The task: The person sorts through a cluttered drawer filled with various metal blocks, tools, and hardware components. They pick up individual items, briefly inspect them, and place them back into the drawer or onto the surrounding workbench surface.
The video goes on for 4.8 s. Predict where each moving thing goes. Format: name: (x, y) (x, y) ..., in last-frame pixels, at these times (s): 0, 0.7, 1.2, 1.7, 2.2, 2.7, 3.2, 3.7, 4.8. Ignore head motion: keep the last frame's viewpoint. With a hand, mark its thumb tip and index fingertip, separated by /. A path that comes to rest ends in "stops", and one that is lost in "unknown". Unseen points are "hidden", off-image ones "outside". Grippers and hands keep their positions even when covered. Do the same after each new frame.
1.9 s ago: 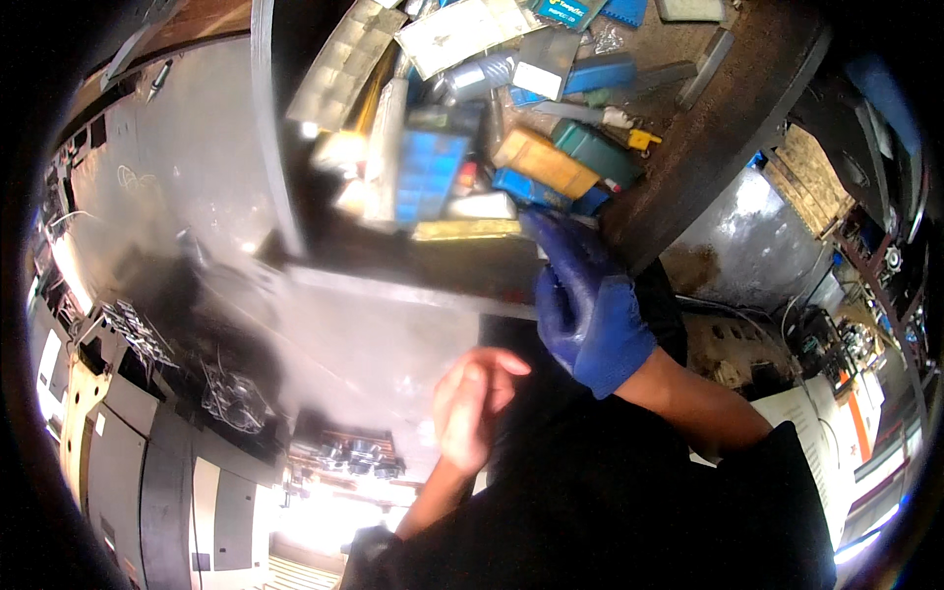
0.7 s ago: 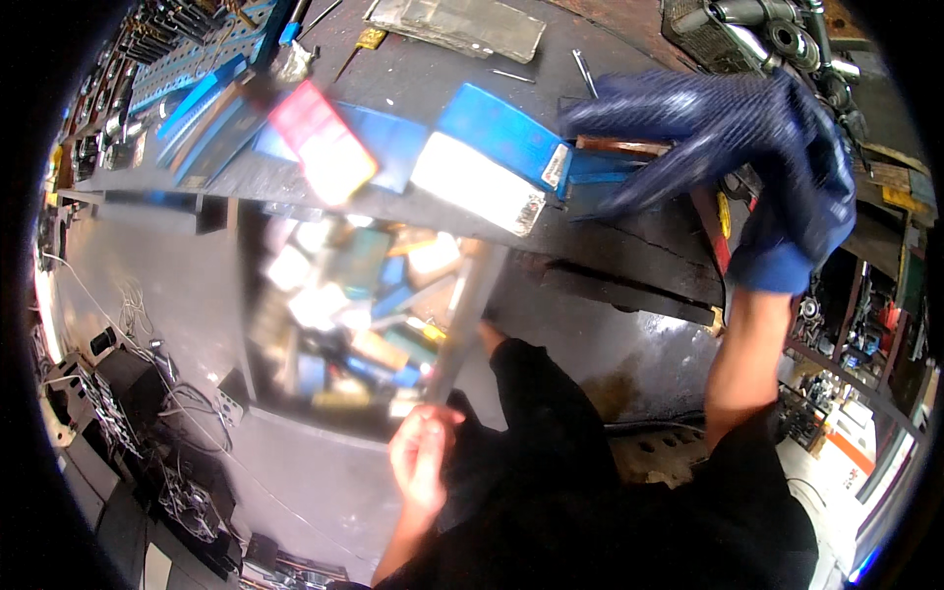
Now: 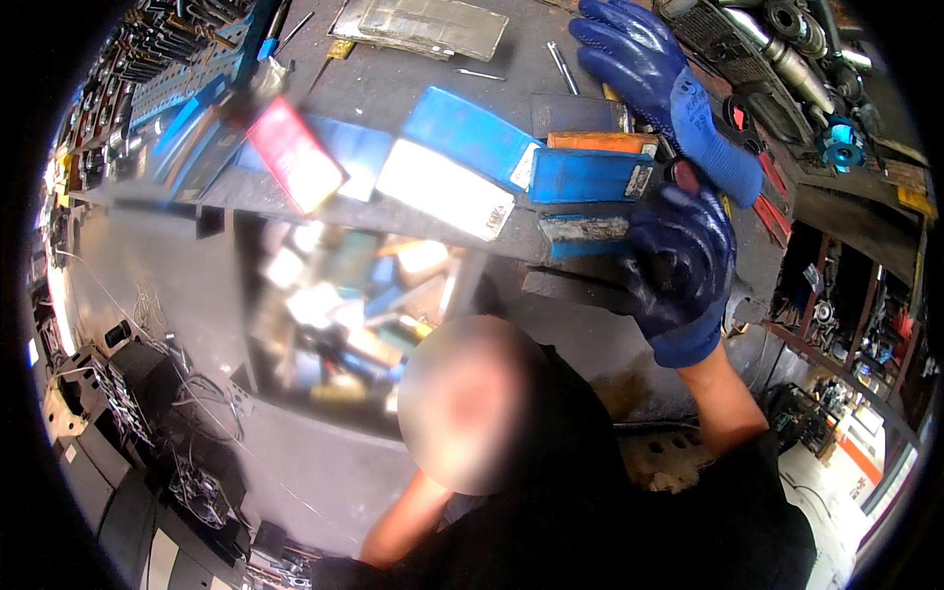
grimy blue insert case: (584, 235) (594, 248) (625, 292) (614, 277) (449, 345) (366, 367) stops
blue insert case with worn label: (590, 176) (590, 176) (618, 197) (477, 303) (332, 383) (339, 416) (357, 406) (357, 404) (389, 377)
left hand: (496, 383)/(498, 355) (514, 362)/(512, 348) (533, 253)/(526, 228) (423, 366)/(415, 359) (356, 418)/(359, 413) (357, 431)/(357, 422) (359, 427)/(367, 423) (361, 426)/(366, 428) (379, 428)/(372, 413)
right hand: (633, 249)/(635, 216) (649, 260)/(643, 229) (669, 315)/(680, 285) (642, 316)/(659, 277) (447, 369)/(431, 338) (384, 395)/(371, 362) (425, 327)/(407, 294) (428, 323)/(412, 285) (425, 350)/(410, 331)

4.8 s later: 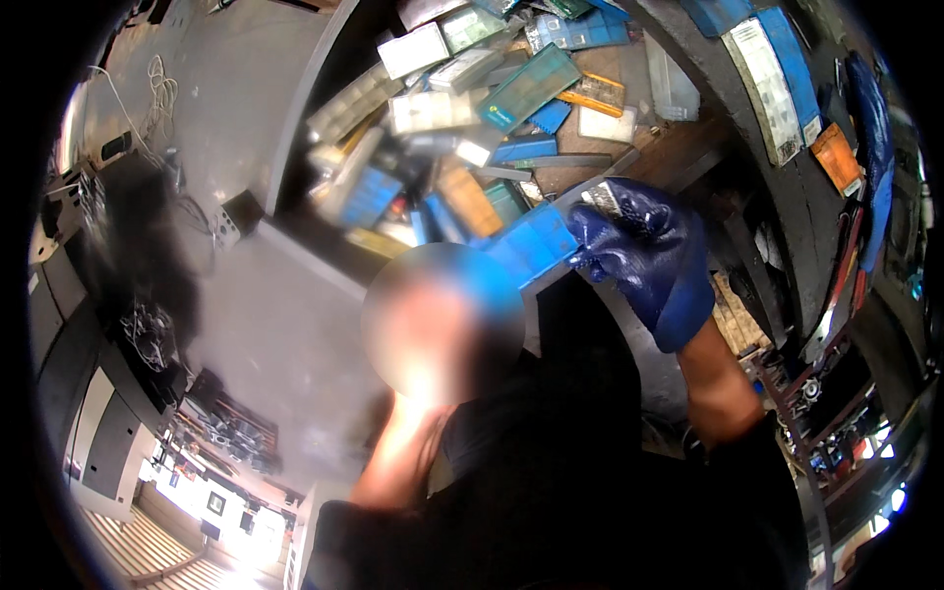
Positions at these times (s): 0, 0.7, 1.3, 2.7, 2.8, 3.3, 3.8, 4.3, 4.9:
blue insert case with worn label: (531, 246) (541, 400) outside (468, 350) (445, 376) (510, 500) (531, 319) (455, 275) (455, 275)
orange insert case: (836, 159) (836, 159) (836, 159) (836, 159) (836, 159) (836, 159) (836, 159) (829, 155) (804, 182)
left hand: (431, 309)/(422, 285) (452, 412)/(456, 413) outside (386, 479)/(369, 424) (385, 480)/(346, 434) (489, 584)/(464, 547) (336, 496)/(406, 483) outside/(665, 559) unknown
right hand: (586, 232)/(577, 200) (601, 409)/(566, 347) outside (483, 361)/(501, 317) (466, 388)/(482, 341) outside (573, 353)/(553, 296) (824, 170)/(840, 131) (806, 224)/(795, 169)

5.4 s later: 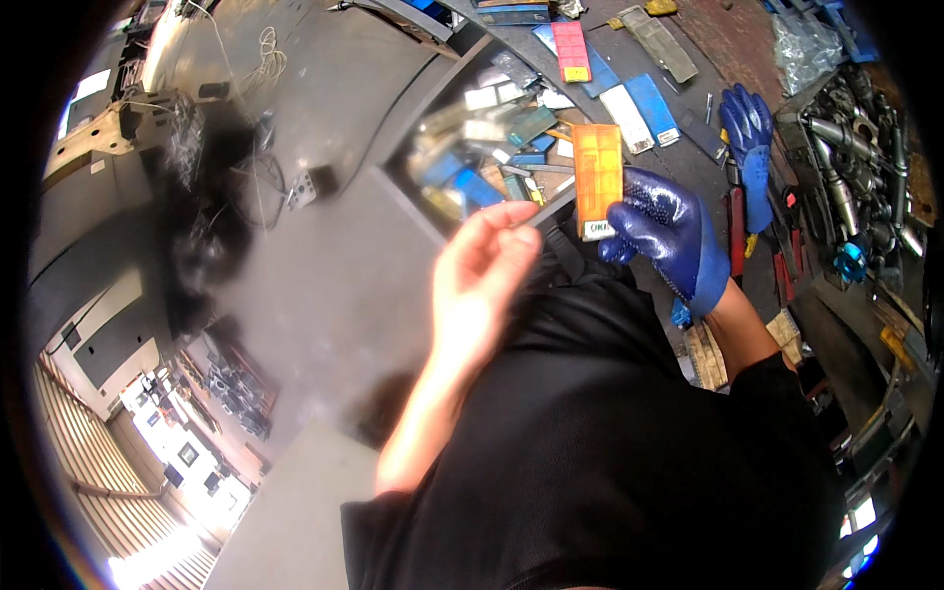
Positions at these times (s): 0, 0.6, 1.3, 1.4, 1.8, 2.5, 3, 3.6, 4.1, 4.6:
orange insert case: (597, 180) (574, 207) (565, 217) (563, 219) (557, 234) (546, 242) (535, 239) (531, 214) (477, 180) (477, 180)
dark gray lidded insert case: (702, 136) (702, 136) (702, 136) (702, 136) (702, 136) (702, 136) (702, 136) (702, 136) (663, 150) (610, 170)
left hand: (528, 230)/(530, 208) (563, 247)/(557, 223) (551, 246)/(549, 226) (548, 243)/(547, 227) (521, 226)/(537, 225) (519, 244)/(526, 245) (513, 243)/(523, 237) (512, 226)/(516, 223) (467, 221)/(485, 217) (530, 221)/(533, 213)
right hand: (613, 212)/(601, 175) (597, 240)/(580, 213) (593, 254)/(570, 210) (593, 256)/(568, 207) (590, 267)/(563, 211) (580, 276)/(561, 243) (560, 268)/(563, 269) (548, 222)/(555, 235) (680, 153)/(693, 125) (622, 209)/(627, 153)

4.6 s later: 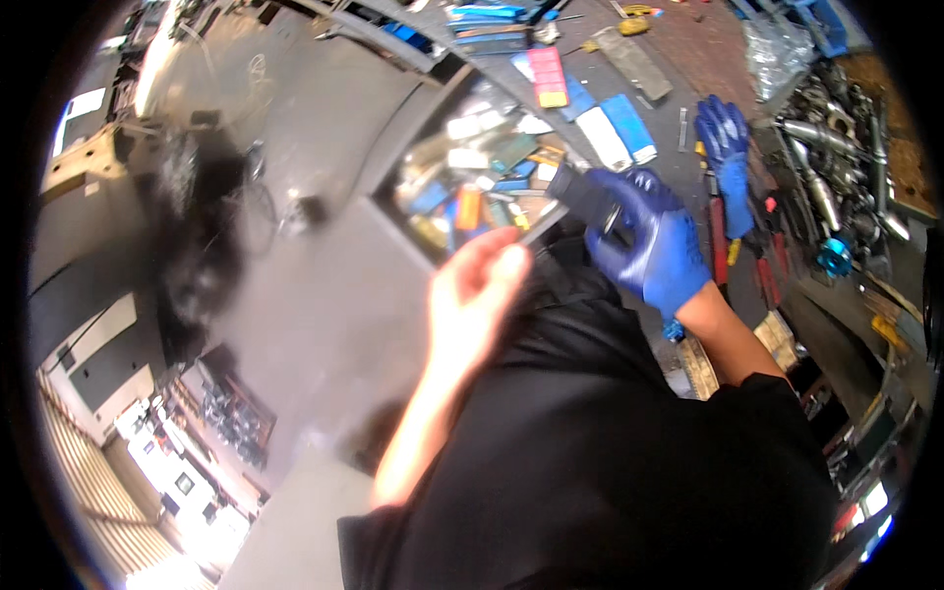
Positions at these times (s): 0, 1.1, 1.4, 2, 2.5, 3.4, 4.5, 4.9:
dark gray lidded insert case: (583, 193) (491, 248) (481, 245) (487, 245) (489, 254) (474, 254) hidden hidden
white insert case: (603, 139) (603, 139) (603, 139) (603, 139) (603, 139) (603, 139) (596, 161) (514, 238)
left hand: (510, 247)/(514, 238) (486, 264)/(493, 283) (484, 261)/(494, 279) (465, 252)/(478, 268) (480, 266)/(492, 275) (470, 277)/(439, 248) (474, 262)/(476, 249) (480, 247)/(482, 236)
right hand: (600, 229)/(601, 174) (529, 266)/(518, 263) (525, 257)/(522, 254) (560, 227)/(532, 237) (522, 277)/(515, 275) (485, 270)/(481, 242) (614, 187)/(619, 156) (551, 256)/(544, 191)

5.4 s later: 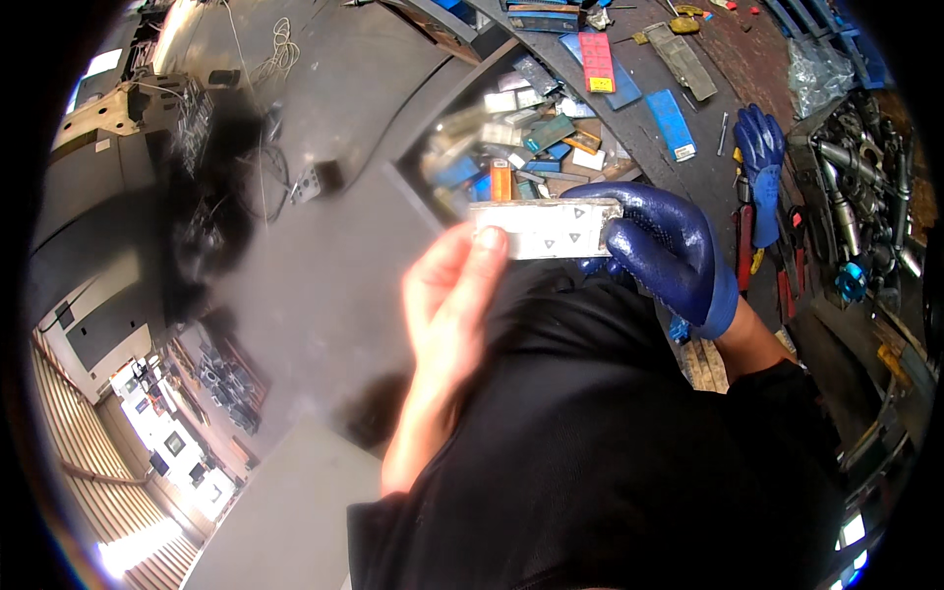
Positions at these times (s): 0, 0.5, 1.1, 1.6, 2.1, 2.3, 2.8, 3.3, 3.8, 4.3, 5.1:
white insert case: (544, 229) (540, 214) (504, 186) (504, 186) (504, 186) (504, 186) (504, 186) (504, 186) (504, 186) (504, 186) hidden
blue insert case with clear lid: (670, 125) (670, 125) (658, 127) (542, 212) (529, 218) (503, 214) (510, 221) (542, 227) (472, 176) stops
red insert case with yellow label: (596, 62) (596, 62) (596, 62) (596, 62) (596, 62) (596, 62) (596, 62) (596, 62) (596, 62) (568, 88) (513, 195)
left hand: (491, 236)/(508, 222) (453, 223)/(458, 215) (490, 227)/(499, 218) (495, 221)/(509, 224) (475, 231)/(479, 263) (452, 231)/(458, 265) (452, 237)/(458, 274) (514, 250)/(526, 258) (447, 250)/(460, 245) (449, 246)/(462, 239) (405, 228)/(423, 220)
right hand: (607, 236)/(581, 203) (564, 217)/(560, 210) (662, 157)/(680, 124) (593, 223)/(598, 170) (618, 212)/(609, 208) (656, 200)/(649, 196) (667, 202)/(662, 203) (587, 223)/(584, 213) (571, 131)/(590, 113) (583, 123)/(592, 90) (547, 220)/(539, 169)

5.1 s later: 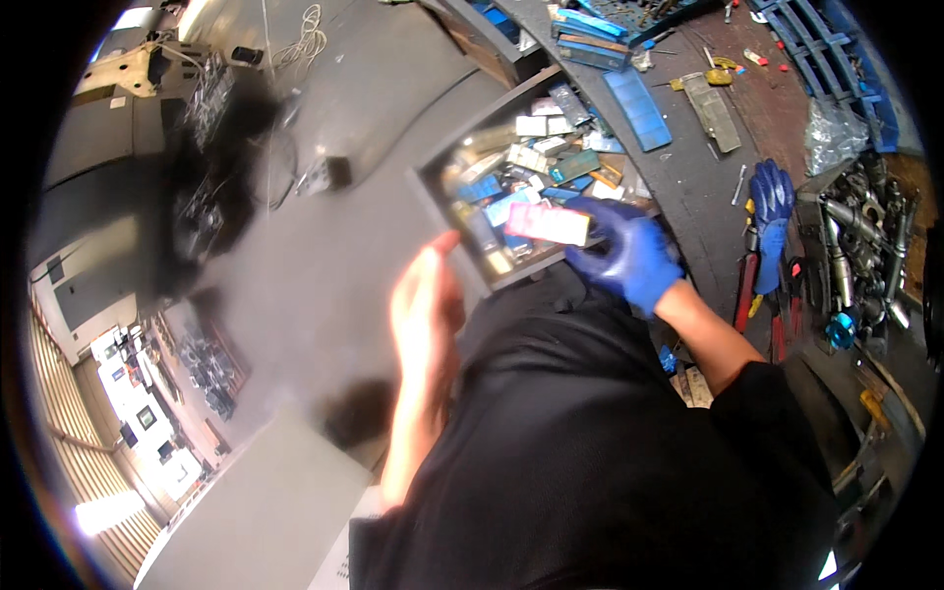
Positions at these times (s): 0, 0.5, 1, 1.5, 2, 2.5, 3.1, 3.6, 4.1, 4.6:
large blue insert case: (637, 108) (642, 111) (572, 220) (560, 233) (536, 212) (536, 212) (536, 212) (536, 212) (536, 212) hidden
small blue-gray insert case: (592, 58) (592, 58) (592, 58) (592, 58) (592, 58) (605, 79) (531, 190) (531, 190) hidden hidden
brownish orange insert case: (593, 46) (593, 46) (593, 46) (593, 46) (593, 46) (593, 46) (593, 50) (571, 134) (520, 214) hidden
blue insert case with smoky lid: (593, 38) (593, 38) (593, 38) (593, 38) (593, 38) (593, 38) (593, 38) (593, 38) (598, 47) (525, 206)
left hand: (442, 243)/(453, 236) (482, 256)/(497, 249) (497, 220)/(503, 241) (481, 240)/(486, 271) (444, 262)/(460, 258) (457, 267)/(473, 260) (482, 252)/(499, 251) (474, 257)/(493, 255) (464, 268)/(483, 263) (465, 221)/(487, 232)
right hand: (572, 251)/(570, 201) (645, 144)/(671, 116) (617, 248)/(621, 169) (656, 228)/(635, 193) (593, 151)/(611, 126) (619, 91)/(629, 79) (606, 81)/(630, 70) (594, 146)/(603, 149) (614, 66)/(625, 66) (596, 196)/(593, 198)

